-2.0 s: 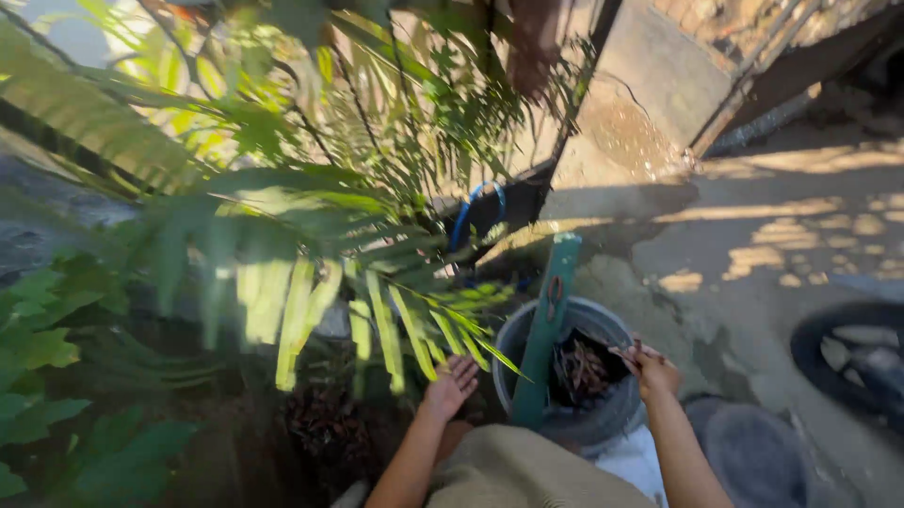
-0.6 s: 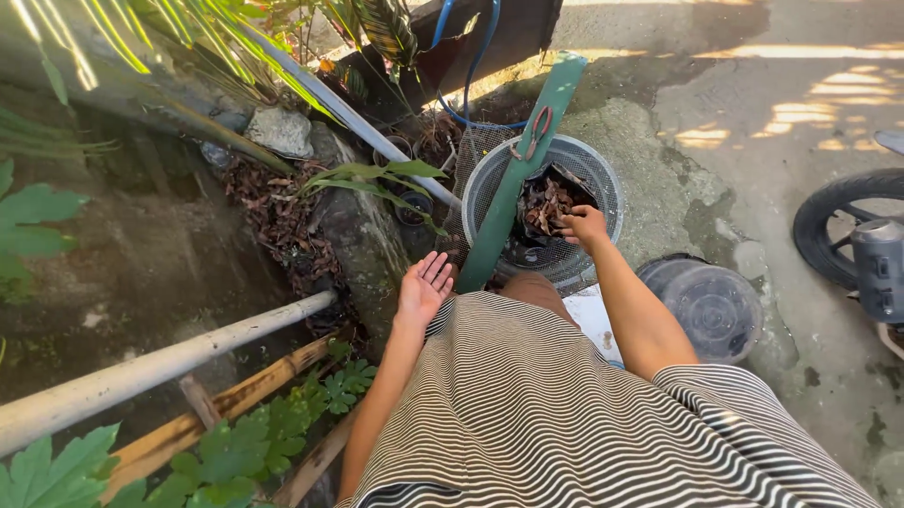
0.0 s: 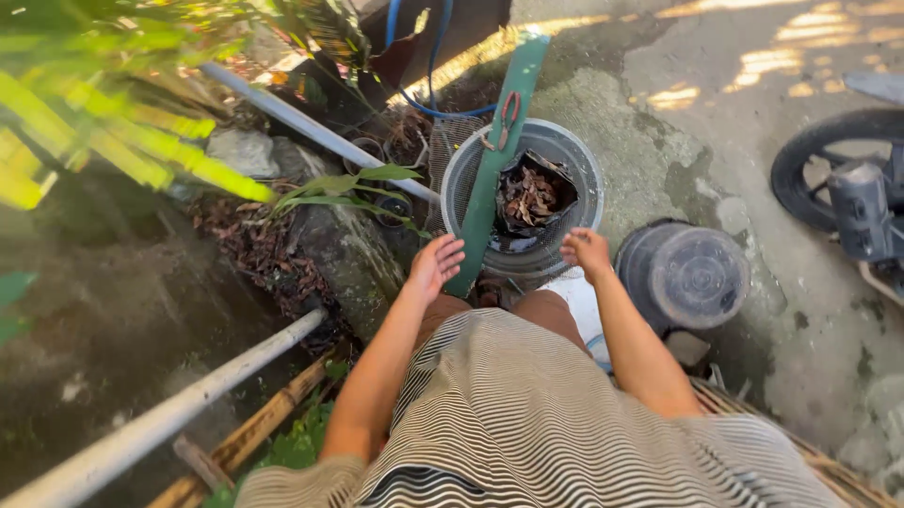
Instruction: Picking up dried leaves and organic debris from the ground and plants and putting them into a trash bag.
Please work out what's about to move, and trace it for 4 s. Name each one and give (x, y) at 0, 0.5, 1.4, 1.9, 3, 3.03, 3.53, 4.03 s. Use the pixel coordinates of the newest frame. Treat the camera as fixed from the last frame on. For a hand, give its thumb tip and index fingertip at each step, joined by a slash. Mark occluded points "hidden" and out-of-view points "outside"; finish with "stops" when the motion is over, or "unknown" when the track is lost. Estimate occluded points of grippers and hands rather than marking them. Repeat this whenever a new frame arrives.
black plastic trash bag: (533, 196) (533, 196) (533, 196) (570, 195) (540, 209) stops
small curled dry leaf: (487, 143) (487, 143) (575, 192) hidden hidden hidden hidden hidden
left hand: (440, 237)/(452, 233) (525, 203)/(526, 186) (557, 232)/(561, 228) (539, 225)/(533, 227) (494, 213)/(490, 213) (487, 215)/(485, 215) (387, 267)/(393, 267) (361, 258)/(364, 253)
right hand: (568, 235)/(569, 230) (620, 461)/(612, 463) (609, 387)/(609, 387) (591, 191)/(596, 178) (605, 230)/(611, 223) (606, 236)/(609, 231) (591, 250)/(589, 249) (569, 272)/(565, 273)

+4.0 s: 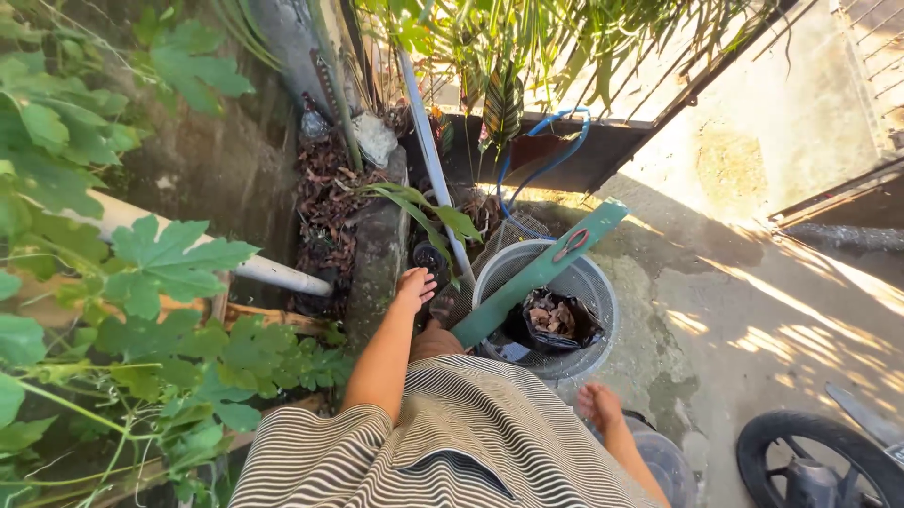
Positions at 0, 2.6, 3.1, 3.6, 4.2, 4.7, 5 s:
small bunch of dried leaves: hidden outside outside (554, 91) (595, 321) hidden hidden
left hand: (428, 262)/(429, 261) outside outside (463, 121)/(467, 110) (595, 317)/(597, 318) (538, 283)/(542, 282) (476, 208)/(476, 204)

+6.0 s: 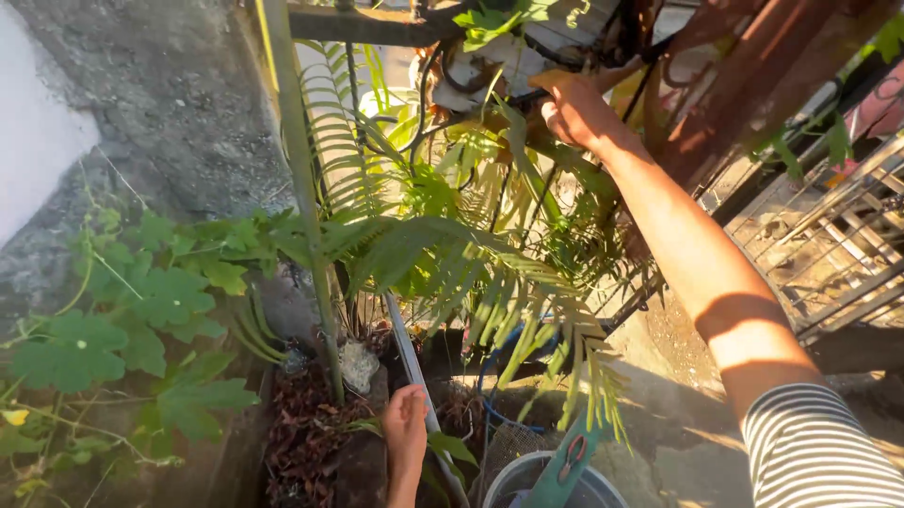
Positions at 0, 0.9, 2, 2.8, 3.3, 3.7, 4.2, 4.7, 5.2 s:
green palm frond: (487, 275) (487, 275) (487, 275) (487, 275) (487, 275) (487, 275) (515, 362) (470, 464) (456, 448)
bunch of dried brown leaves: (554, 82) (540, 84) (630, 265) outside hidden hidden hidden hidden hidden
left hand: (417, 392)/(422, 387) (423, 400)/(429, 398) (439, 411)/(445, 410) (530, 494)/(534, 493) (502, 479)/(502, 474) (429, 396)/(408, 374) (466, 367)/(489, 312) (452, 491)/(452, 415) (451, 491)/(452, 422)
right hand: (547, 102)/(531, 82) (515, 104)/(509, 85) (637, 258)/(639, 252) outside outside outside outside outside outside

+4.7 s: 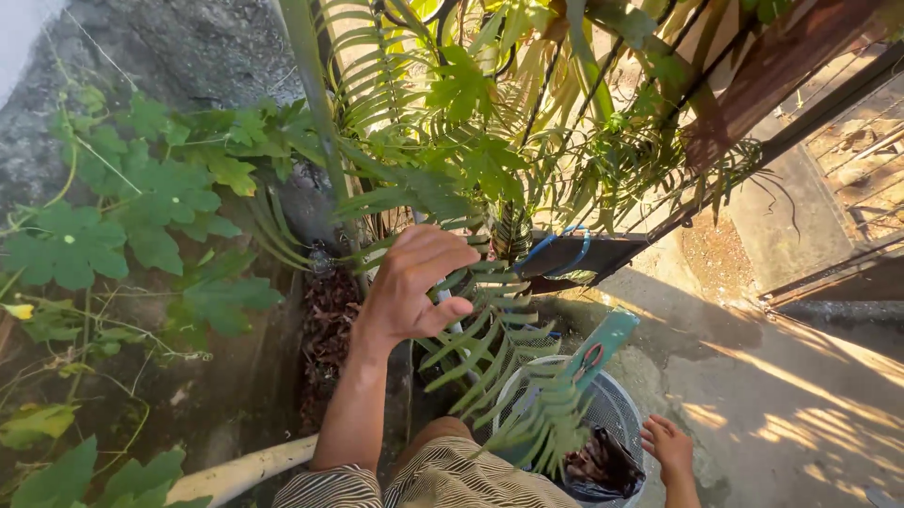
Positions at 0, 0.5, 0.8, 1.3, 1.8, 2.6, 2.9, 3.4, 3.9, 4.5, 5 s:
green palm frond: (487, 317) (474, 306) (485, 314) (495, 315) (499, 318) (503, 313) (500, 313) (505, 314) (502, 315) (501, 316) (507, 322)
left hand: (473, 307)/(471, 257) (472, 313)/(471, 268) (490, 300)/(477, 267) (496, 288)/(491, 275) (501, 294)/(498, 283) (510, 301)/(504, 291) (508, 301)/(502, 291) (511, 303)/(506, 293) (509, 302)/(503, 292) (509, 304)/(505, 295) (515, 311)/(509, 302)
right hand: (648, 418)/(647, 413) (633, 404)/(632, 400) (636, 408)/(636, 404) (631, 423)/(632, 418) (670, 166)/(675, 164) outside outside outside outside outside outside

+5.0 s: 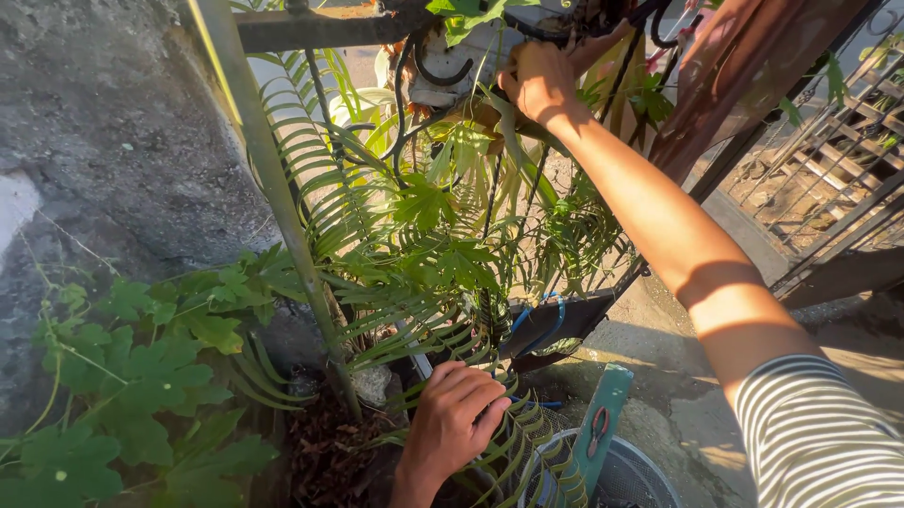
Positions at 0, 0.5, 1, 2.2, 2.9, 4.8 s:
green palm frond: (501, 408) (504, 407) (505, 414) (567, 469) (520, 459) (449, 392)
handful of dried brown leaves: (517, 63) (526, 33) (618, 93) outside hidden hidden
left hand: (507, 400)/(500, 392) (512, 400)/(505, 390) (513, 405)/(505, 396) (530, 435)/(535, 427) (511, 443)/(508, 427) (512, 436)/(512, 437)
right hand: (502, 73)/(512, 68) (514, 57)/(522, 42) (610, 78)/(604, 95) outside (639, 505)/(650, 493) outside

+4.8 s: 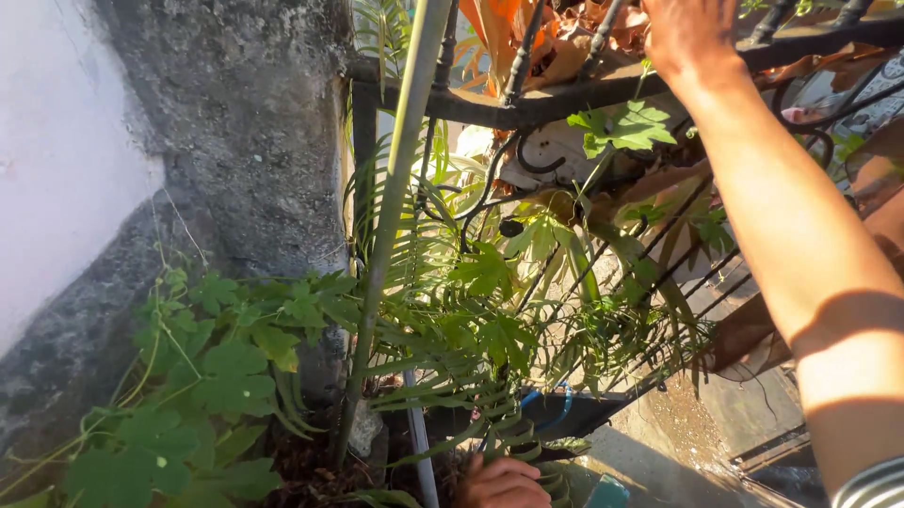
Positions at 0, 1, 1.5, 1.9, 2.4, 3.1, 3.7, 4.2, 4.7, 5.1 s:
green palm frond: (487, 430) outside outside outside hidden hidden hidden hidden hidden hidden
left hand: (541, 507)/(539, 507) outside outside outside outside outside outside outside (399, 490)/(368, 486) (396, 492)/(390, 489)
right hand: (677, 16)/(665, 8) outside outside outside outside outside outside outside outside outside

